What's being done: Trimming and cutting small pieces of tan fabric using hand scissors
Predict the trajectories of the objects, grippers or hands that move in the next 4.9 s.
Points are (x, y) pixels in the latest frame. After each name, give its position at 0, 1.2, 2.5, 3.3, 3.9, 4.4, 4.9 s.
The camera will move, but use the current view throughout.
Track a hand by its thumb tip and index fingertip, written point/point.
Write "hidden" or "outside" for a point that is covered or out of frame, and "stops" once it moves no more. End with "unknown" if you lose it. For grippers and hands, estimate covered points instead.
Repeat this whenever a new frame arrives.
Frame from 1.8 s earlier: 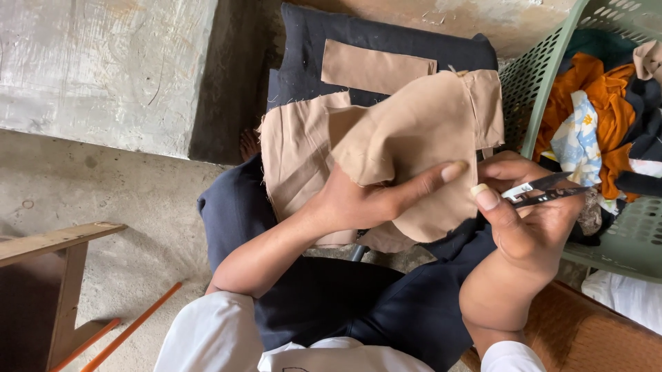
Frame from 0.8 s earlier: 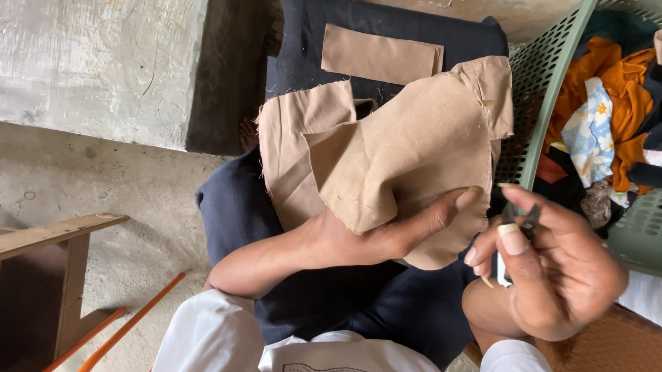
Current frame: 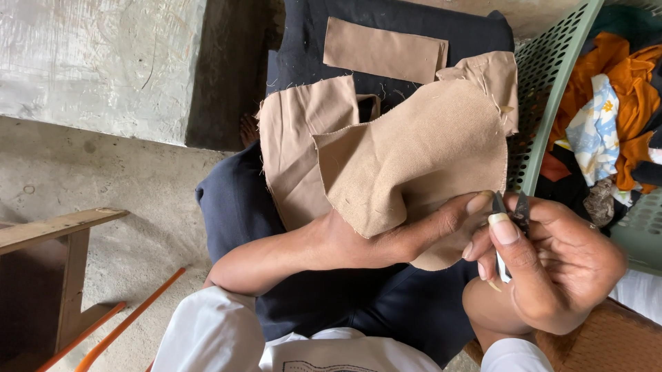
tan fabric piece with curved stitched edge: (419, 160) (418, 164) (420, 181) (415, 173) (409, 180) (405, 169) (405, 172)
left hand: (433, 176)/(480, 174) (431, 182)/(482, 198) (436, 180)/(486, 187) (441, 193)/(491, 198) (429, 171)/(475, 180) (424, 193)/(476, 193) (419, 197)/(458, 194)

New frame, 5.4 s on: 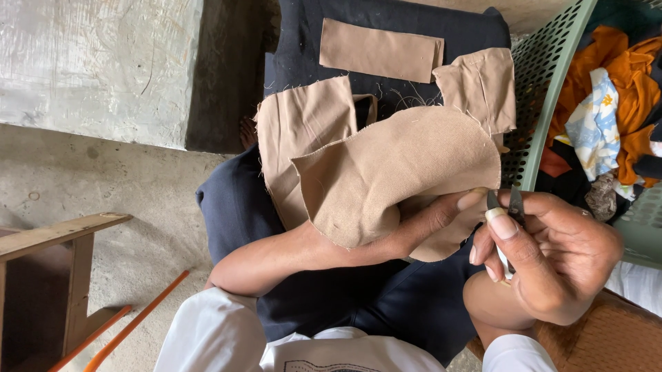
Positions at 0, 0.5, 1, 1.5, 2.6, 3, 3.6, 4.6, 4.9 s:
tan fabric piece with curved stitched edge: (405, 176) (405, 188) (425, 166) (419, 174) (424, 190) (431, 193) (431, 191) (420, 188) (421, 188)
small thread snips: (505, 223) (516, 220) (540, 212) (561, 246) (533, 260) (512, 236) (508, 238) (503, 220) (504, 221)
left hand: (420, 181)/(469, 183) (427, 169)/(489, 189) (458, 219)/(486, 193) (471, 210)/(478, 211) (462, 226)/(488, 208) (480, 224)/(499, 206) (484, 222)/(493, 215) (473, 213)/(471, 199) (467, 213)/(471, 165)
right hand: (500, 217)/(491, 207) (509, 209)/(503, 199) (504, 198)/(505, 233) (526, 221)/(514, 272) (544, 272)/(529, 219) (513, 242)/(512, 220) (508, 238)/(504, 213) (511, 223)/(506, 204) (510, 224)/(507, 204)

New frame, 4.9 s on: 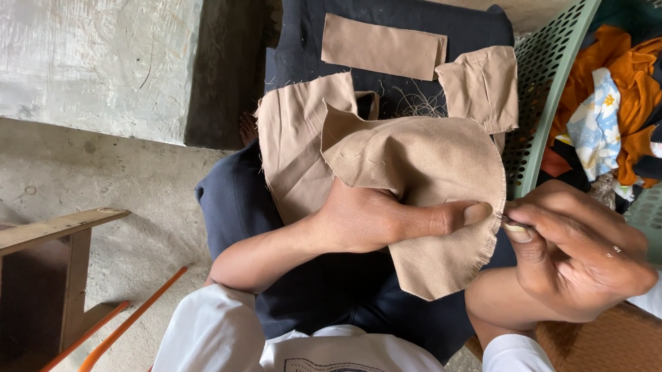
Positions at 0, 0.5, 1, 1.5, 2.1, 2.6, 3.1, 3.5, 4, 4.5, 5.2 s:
tan fabric piece with curved stitched edge: (429, 186) (429, 186) (421, 174) (395, 163) (422, 113) (444, 93) (439, 102) (433, 106) (434, 108) (430, 112) (448, 95)
small thread snips: (511, 220) (512, 221) (549, 231) (552, 212) (597, 164) (639, 145) (624, 169) (619, 165) (647, 171) (646, 178) (635, 178)
left hand: (477, 212)/(481, 163) (476, 210)/(480, 158) (468, 201)/(475, 172) (422, 166)/(480, 169) (484, 129)/(549, 127) (519, 124)/(548, 118) (484, 88)/(550, 111) (466, 109)/(527, 112) (472, 123)/(551, 129) (464, 135)/(537, 143) (575, 133)/(608, 130)
right hand: (518, 223)/(514, 202) (518, 226)/(512, 204) (528, 228)/(525, 205) (505, 203)/(512, 204) (557, 149)/(570, 166) (590, 112)/(604, 185) (585, 147)/(610, 138) (588, 151)/(605, 126) (583, 141)/(631, 129) (596, 150)/(634, 136) (584, 149)/(628, 118)

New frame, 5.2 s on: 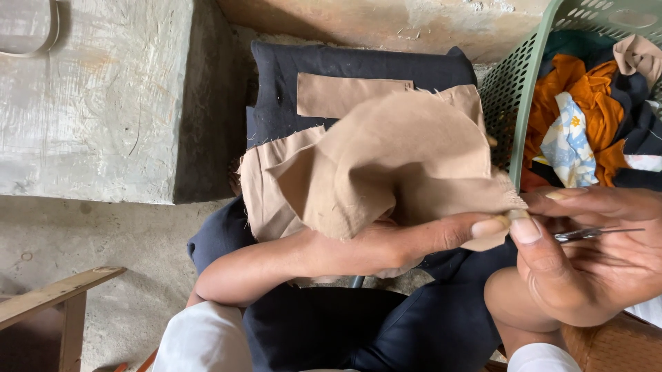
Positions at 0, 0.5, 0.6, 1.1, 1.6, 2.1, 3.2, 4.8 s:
tan fabric piece with curved stitched edge: (398, 167) (414, 171) (414, 178) (379, 171) (352, 228) (357, 230) (365, 231) (410, 154)
small thread snips: (581, 234) (569, 234) (567, 232) (553, 230) (516, 236) (514, 234) (513, 229) (549, 213)
left hand: (494, 225)/(539, 201) (484, 220)/(495, 200) (490, 216)/(498, 199) (451, 225)/(480, 202) (376, 220)/(414, 198) (390, 195)/(433, 186) (405, 186)/(460, 198) (434, 155)/(442, 125)
right hand: (533, 205)/(565, 178) (516, 201)/(558, 190) (519, 201)/(557, 187) (521, 209)/(541, 198) (518, 237)/(503, 215) (515, 220)/(500, 224) (523, 219)/(505, 219) (508, 209)/(523, 207)

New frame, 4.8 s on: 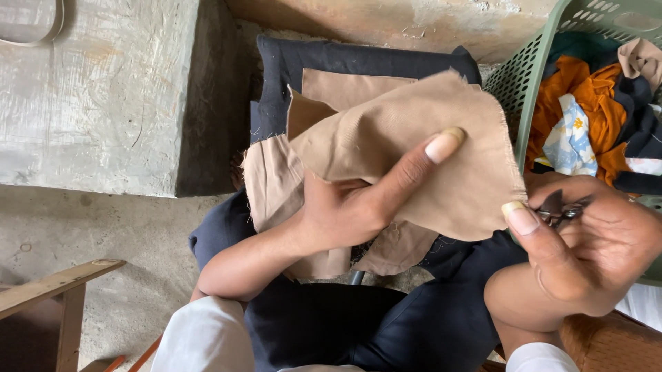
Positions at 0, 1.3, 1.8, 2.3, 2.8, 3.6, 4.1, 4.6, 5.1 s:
tan fabric piece with curved stitched edge: (419, 150) (451, 168) (451, 170) (447, 169) (452, 180) (451, 185) (461, 187) (458, 189) (455, 183)
small thread snips: (556, 211) (597, 182) (601, 181) (599, 170) (600, 160) (620, 143) (618, 125) (591, 116) hidden
left hand: (446, 149)/(455, 119) (466, 228)/(474, 124) (464, 228)/(472, 126) (466, 231)/(473, 129) (470, 239)/(486, 136) (465, 242)/(500, 146) (469, 242)/(490, 204) (467, 246)/(506, 172) (453, 236)/(488, 158)
right hand: (515, 207)/(531, 205) (541, 159)/(536, 184) (546, 148)/(540, 196) (555, 143)/(530, 176) (552, 142)/(539, 165) (584, 122)/(568, 142) (572, 109)/(556, 145) (545, 103)/(540, 124) (657, 111)/(616, 153)

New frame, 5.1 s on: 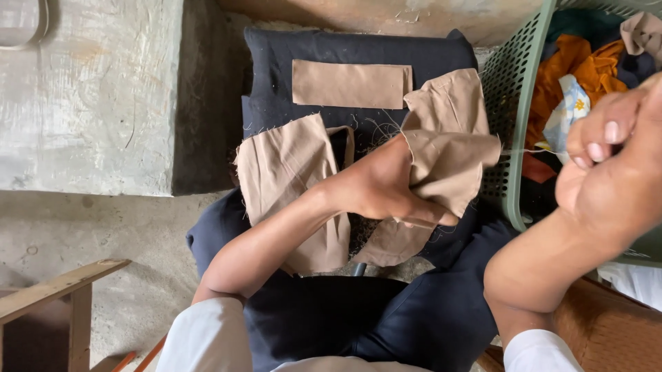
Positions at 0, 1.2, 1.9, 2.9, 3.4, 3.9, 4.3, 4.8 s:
tan fabric piece with curved stitched edge: (449, 170) (433, 162) (424, 152) (399, 126) (403, 129) (404, 133) (400, 129) (409, 137)
small thread snips: hidden (542, 192) (555, 195) (496, 220) (497, 213) (499, 211) (518, 199) (542, 179)
left hand: (448, 225)/(481, 143) (463, 207)/(449, 188) (461, 191)/(465, 165) (424, 168)/(452, 168) (396, 156)/(456, 187) (450, 193)/(458, 164) (442, 186)/(446, 155) (445, 182)/(440, 160)
right hand: (656, 86)/(614, 132) (477, 180)/(488, 187) (488, 200)/(499, 174) (487, 205)/(465, 165) (488, 196)/(467, 192) (490, 191)/(465, 187) (518, 183)/(495, 155) (503, 164)/(497, 189)

